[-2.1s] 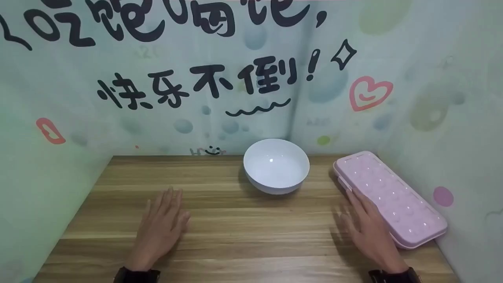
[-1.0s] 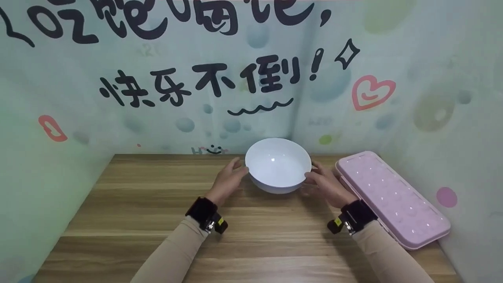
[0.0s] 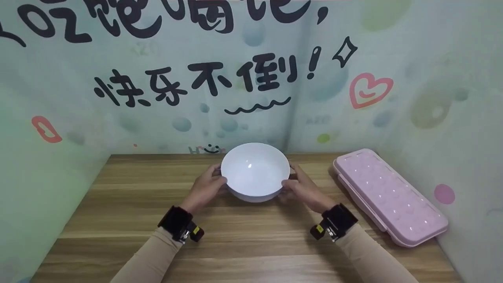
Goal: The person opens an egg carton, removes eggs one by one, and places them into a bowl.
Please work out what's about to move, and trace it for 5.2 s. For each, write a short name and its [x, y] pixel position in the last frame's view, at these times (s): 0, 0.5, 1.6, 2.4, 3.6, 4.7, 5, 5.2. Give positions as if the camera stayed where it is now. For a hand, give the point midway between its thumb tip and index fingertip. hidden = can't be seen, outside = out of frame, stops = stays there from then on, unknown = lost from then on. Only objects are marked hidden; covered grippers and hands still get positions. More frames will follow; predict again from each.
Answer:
white bowl: [255, 171] [237, 179] [205, 189] stops
pink plastic egg carton: [391, 197] [391, 197] [391, 197] [391, 197] [390, 198] [361, 195] [347, 197] [339, 198]
left hand: [224, 166] [204, 173] [171, 180] [195, 166] [291, 195] [279, 183] stops
right hand: [283, 167] [265, 176] [234, 187] [312, 175] [430, 219] [408, 203] [398, 199] [389, 197]

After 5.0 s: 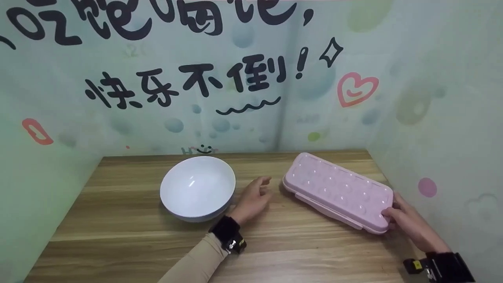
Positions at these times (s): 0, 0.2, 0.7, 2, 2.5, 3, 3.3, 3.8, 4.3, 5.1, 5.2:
pink plastic egg carton: [338, 193] [330, 194] [317, 197] [295, 194] stops
left hand: [270, 179] [270, 178] [268, 179] [247, 187] [260, 198] [266, 200] [272, 203] [276, 198] [275, 195] stops
right hand: [386, 193] [377, 192] [363, 188] [337, 176] [338, 175] [319, 190] [312, 204] [312, 200] stops

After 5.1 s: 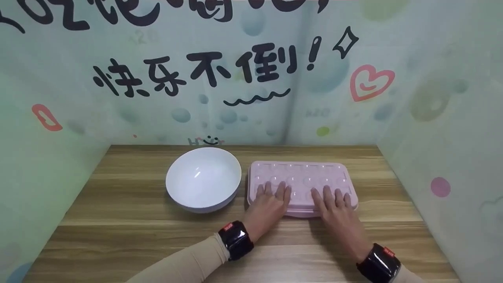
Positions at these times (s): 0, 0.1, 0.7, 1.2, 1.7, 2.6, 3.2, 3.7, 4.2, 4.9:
pink plastic egg carton: [302, 189] [302, 189] [303, 189] [302, 190] [302, 190] [303, 187] [302, 186] [302, 185] [300, 178] [300, 171]
left hand: [281, 187] [282, 187] [283, 185] [283, 195] [283, 197] [252, 189] stops
right hand: [322, 193] [323, 193] [323, 194] [322, 196] [320, 195] [333, 182] [344, 164] [346, 157] [345, 136] [342, 123]

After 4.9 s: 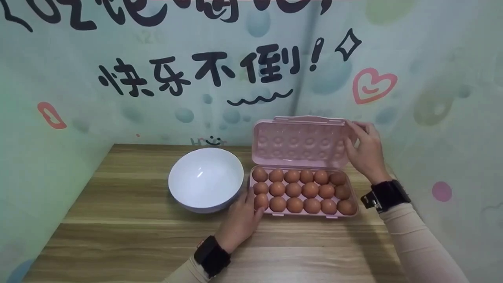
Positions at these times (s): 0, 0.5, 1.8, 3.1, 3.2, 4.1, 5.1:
left hand: [257, 191] [257, 191] [258, 190] [263, 185] [261, 183] [244, 171] [240, 169]
right hand: [345, 124] [339, 122] [329, 125] [336, 135] [336, 139] [318, 172] [259, 193]

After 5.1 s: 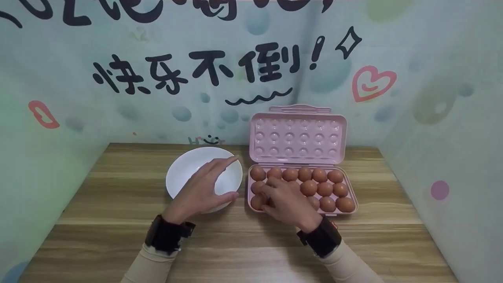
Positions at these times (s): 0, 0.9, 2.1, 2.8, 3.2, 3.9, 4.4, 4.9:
brown egg: [258, 202] [260, 200] [269, 174] [238, 165] [211, 169] [198, 183] stops
left hand: [238, 170] [238, 170] [267, 170] [237, 161] [211, 166] [197, 181] [195, 185] [202, 180]
right hand: [257, 194] [256, 188] [271, 167] [279, 163] [280, 166] [277, 170] [278, 172] [276, 176]

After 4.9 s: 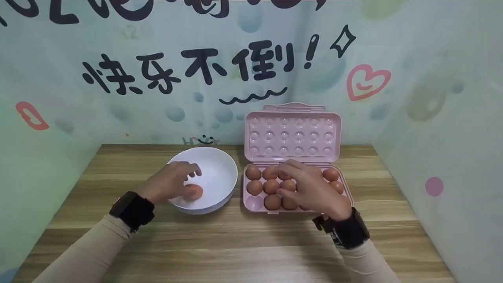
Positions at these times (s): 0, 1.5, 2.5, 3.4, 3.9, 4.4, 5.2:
brown egg: [272, 202] [272, 201] [274, 172] [262, 175] [226, 171] [201, 186] [195, 198]
left hand: [196, 180] [241, 186] [257, 171] [261, 169] [227, 167] [201, 182] [195, 192]
right hand: [270, 176] [271, 195] [275, 165] [273, 166] [286, 167] [288, 169] [289, 172]

